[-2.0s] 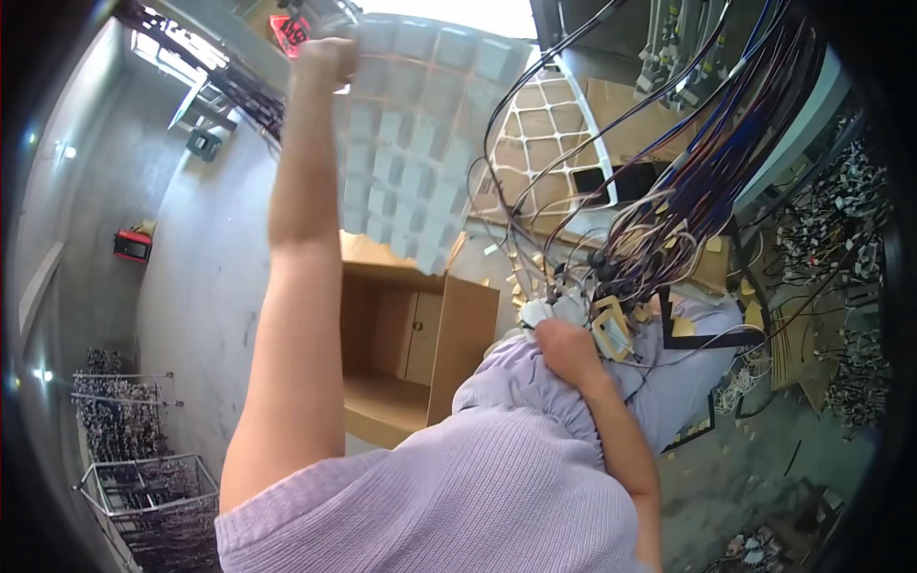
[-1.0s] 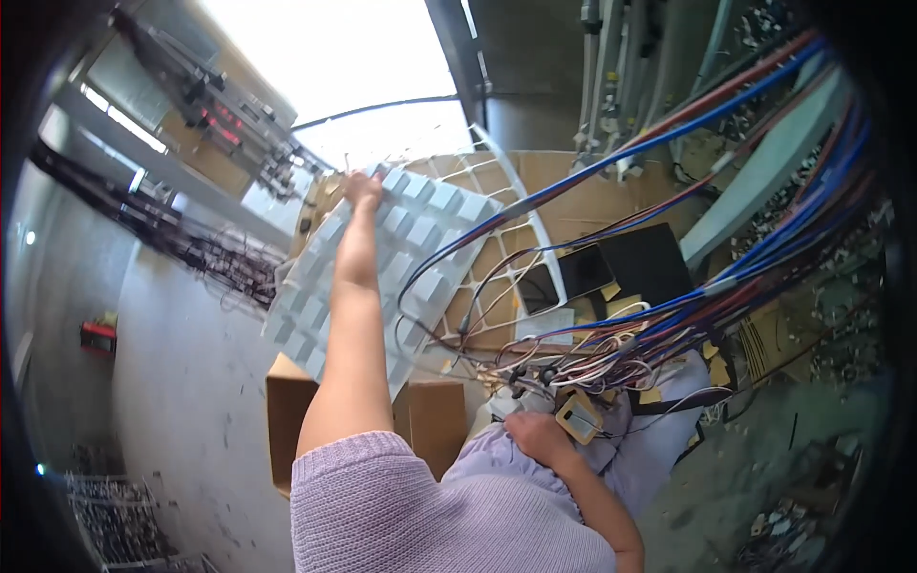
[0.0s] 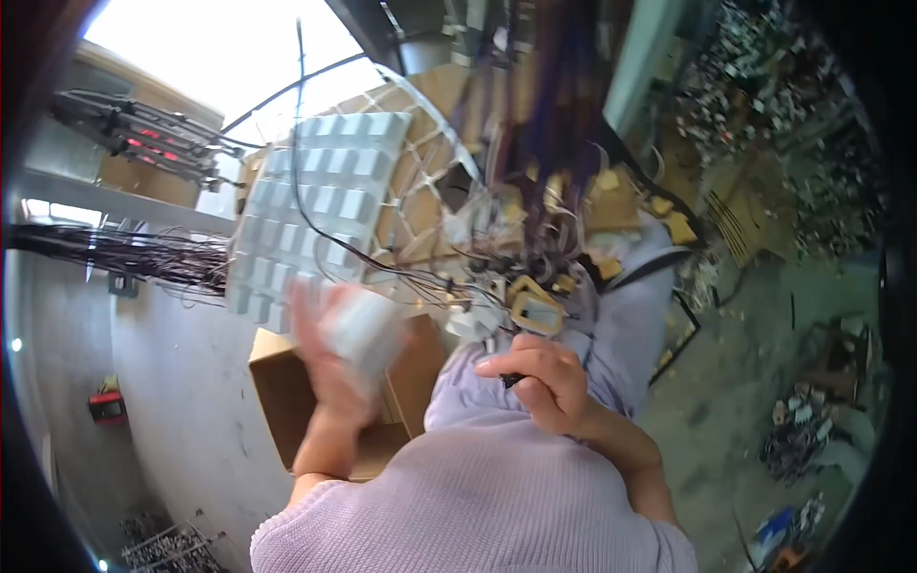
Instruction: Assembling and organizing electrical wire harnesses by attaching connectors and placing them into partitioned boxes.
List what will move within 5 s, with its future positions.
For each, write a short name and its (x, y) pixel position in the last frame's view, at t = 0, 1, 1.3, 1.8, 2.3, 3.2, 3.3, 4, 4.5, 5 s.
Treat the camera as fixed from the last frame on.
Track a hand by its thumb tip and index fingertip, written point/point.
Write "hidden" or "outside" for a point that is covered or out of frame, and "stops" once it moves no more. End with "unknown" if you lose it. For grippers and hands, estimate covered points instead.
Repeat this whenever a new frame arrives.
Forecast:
white plastic housing with yellow rim: (365, 329) (671, 310) (661, 324) (660, 320) (661, 313) (643, 312) (645, 311) (642, 313) (649, 323) (628, 353)
thin wire lead with black connector: (512, 378) (715, 335) (702, 333) (698, 334) (702, 327) (677, 332) (674, 333) (673, 329) (672, 341) (634, 362)
left hand: (347, 324)/(306, 259) (642, 305)/(659, 304) (635, 319)/(654, 317) (639, 323)/(657, 316) (633, 343)/(673, 313) (621, 340)/(651, 324) (627, 340)/(653, 324) (629, 343)/(651, 320) (634, 336)/(654, 322) (615, 360)/(629, 353)
right hand: (514, 383)/(490, 365) (723, 344)/(731, 332) (709, 346)/(718, 334) (707, 352)/(712, 337) (706, 342)/(713, 333) (687, 347)/(695, 341) (684, 349)/(692, 341) (684, 340)/(690, 332) (674, 349)/(681, 335) (643, 377)/(651, 368)

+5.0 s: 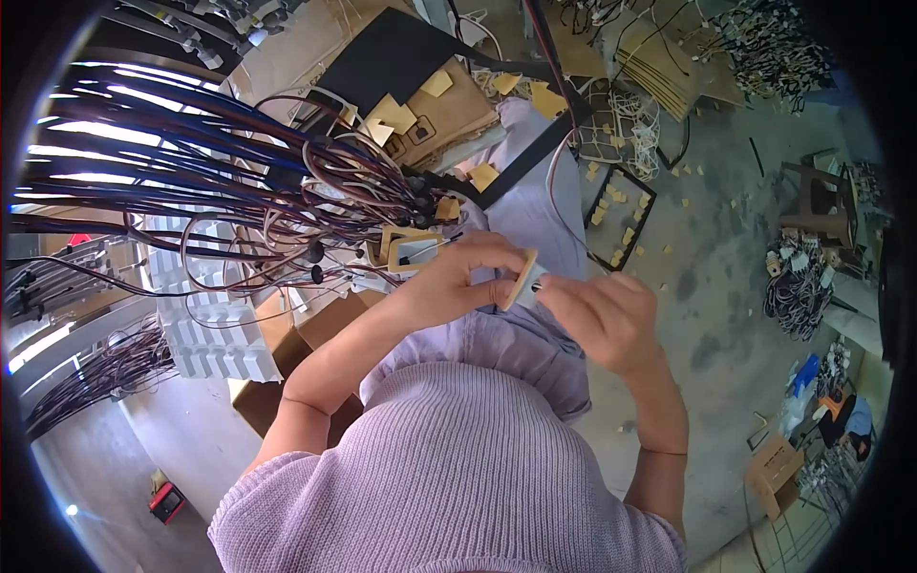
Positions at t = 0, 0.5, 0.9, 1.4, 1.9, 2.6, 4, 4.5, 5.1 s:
white plastic housing with yellow rim: (524, 281) (588, 241) (571, 300) hidden hidden hidden (575, 269) (584, 243) (585, 246)
thin wire lead with black connector: (537, 288) (495, 241) (533, 240) (532, 245) (534, 244) (519, 270) (480, 217) (482, 236) (491, 256)
left hand: (513, 293)/(530, 277) (482, 252)/(492, 236) (516, 237)/(534, 227) (517, 255)/(526, 232) (514, 239)/(525, 217) (489, 226)/(577, 256) (507, 226)/(505, 220) (504, 246)/(500, 238) (510, 261)/(509, 254)
right hand: (556, 302)/(557, 293) (582, 275)/(594, 220) (556, 262)/(567, 215) (558, 248)/(569, 250) (563, 254)/(571, 251) (552, 271)/(559, 264) (439, 108)/(442, 105) (396, 92)/(404, 94) (405, 98)/(395, 92)

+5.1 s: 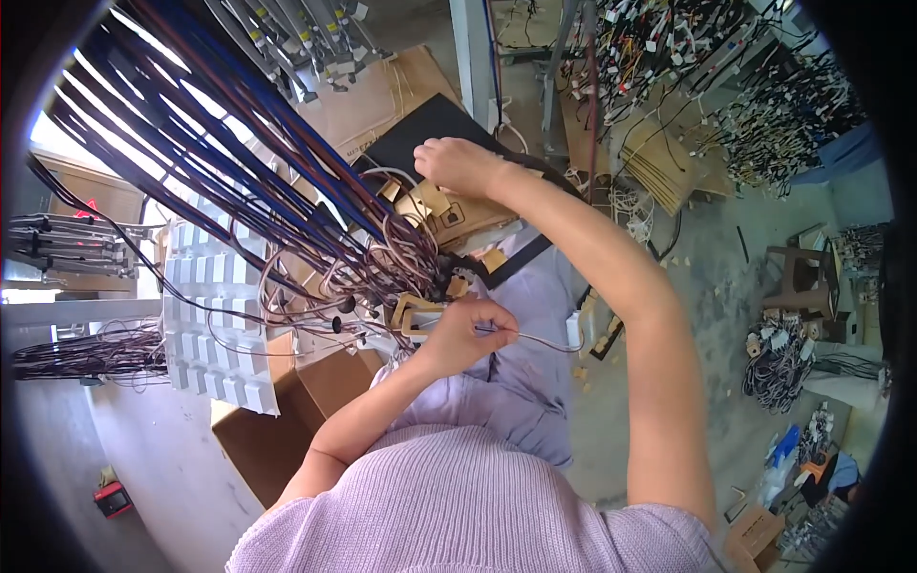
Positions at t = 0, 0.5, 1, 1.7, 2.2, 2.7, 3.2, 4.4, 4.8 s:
white plastic housing with yellow rim: (579, 329) (581, 332) hidden hidden hidden hidden (585, 357) (492, 405) (460, 432)
thin wire lead with black connector: (497, 331) (523, 322) (539, 335) (523, 329) (500, 304) (480, 306) (488, 303) (298, 366) (518, 404)
small black foam patch: hidden (461, 172) (553, 337) (549, 330) (546, 314) (550, 314) (548, 320) (356, 413) hidden
left hand: (513, 337)/(513, 331) (524, 332)/(524, 328) (533, 337)/(533, 336) (533, 332)/(525, 332) (538, 331)/(519, 319) (541, 318)/(529, 297) (536, 339)/(552, 303) (492, 424)/(511, 406) (469, 446)/(485, 433)
right hand: (440, 177)/(432, 170) (474, 173)/(478, 165) (560, 339)/(565, 323) (558, 325)/(580, 285) (558, 340)/(567, 317) (555, 337)/(568, 327) (556, 338)/(570, 315) (496, 377)/(491, 344) (590, 395)/(585, 350)

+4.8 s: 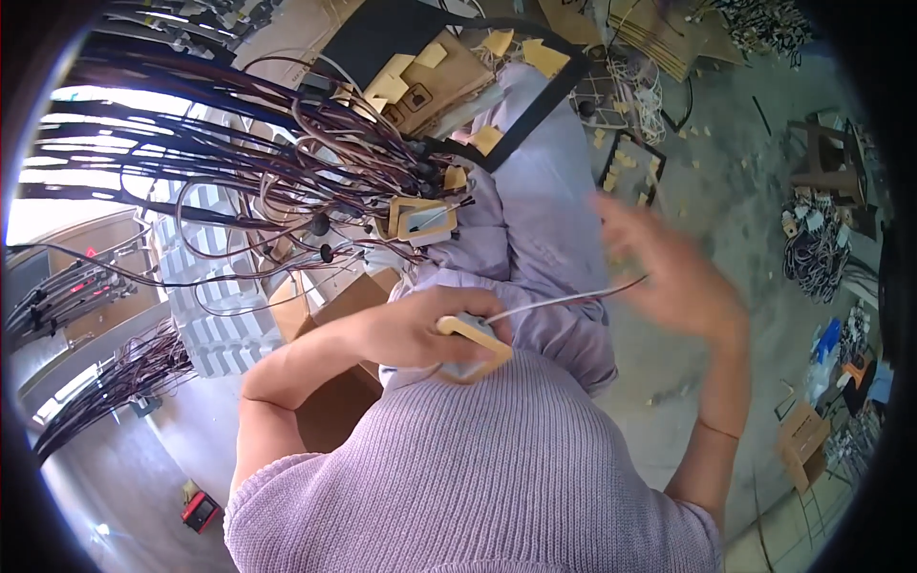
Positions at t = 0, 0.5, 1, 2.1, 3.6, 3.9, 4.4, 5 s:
white plastic housing with yellow rim: (473, 347) (498, 381) (504, 371) (526, 209) (595, 274) stops
thin wire lead with black connector: (552, 301) (520, 370) (517, 347) (524, 242) (569, 249) (593, 226) stops
black foam sheet with yellow backing tabs: (470, 83) (470, 83) (470, 83) (470, 83) (480, 84) (464, 96) (460, 94) (438, 86)
left hand: (489, 361)/(508, 342) (514, 407)/(539, 372) (518, 381)/(542, 354) (533, 199)/(547, 182) (561, 244)/(573, 241) (196, 290)/(224, 288) (326, 93)/(325, 79) (259, 64)/(268, 58)
right hand: (627, 277)/(610, 220) (544, 368)/(548, 361) (552, 336)/(560, 332) (551, 285)/(530, 263) (460, 32)/(473, 26) (458, 40)/(466, 34) (493, 60)/(486, 56) (486, 64)/(485, 58)

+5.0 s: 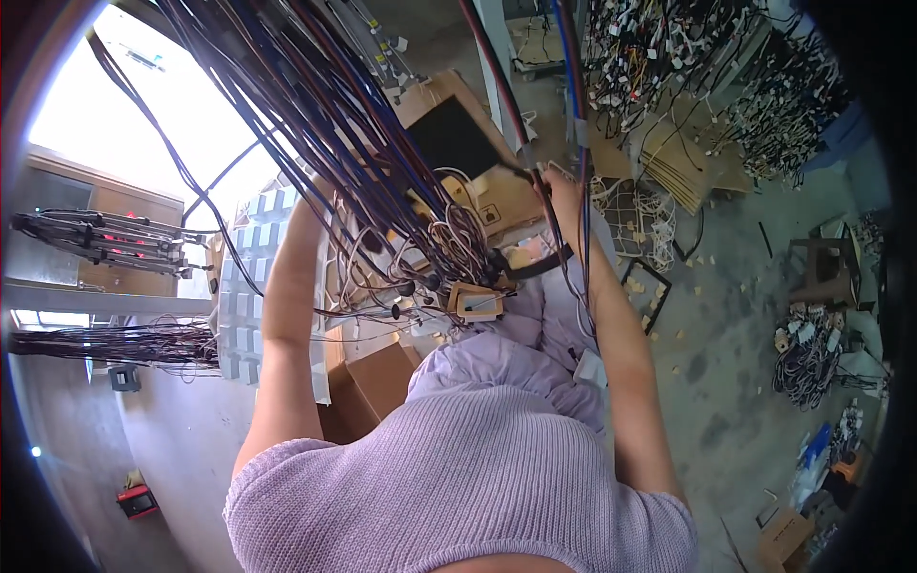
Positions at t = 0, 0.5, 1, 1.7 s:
black foam sheet with yellow backing tabs: (502, 203) (469, 164) (453, 168) (453, 168)
bundle of blue, red and black wire harnesses: (322, 122) (322, 122) (322, 122) (331, 15)
left hand: (372, 139)/(378, 135) (356, 104)/(366, 103) (286, 328)/(222, 292) unknown
right hand: (540, 192)/(540, 187) (505, 191)/(512, 161) (420, 110)/outside (364, 237)/(380, 252)

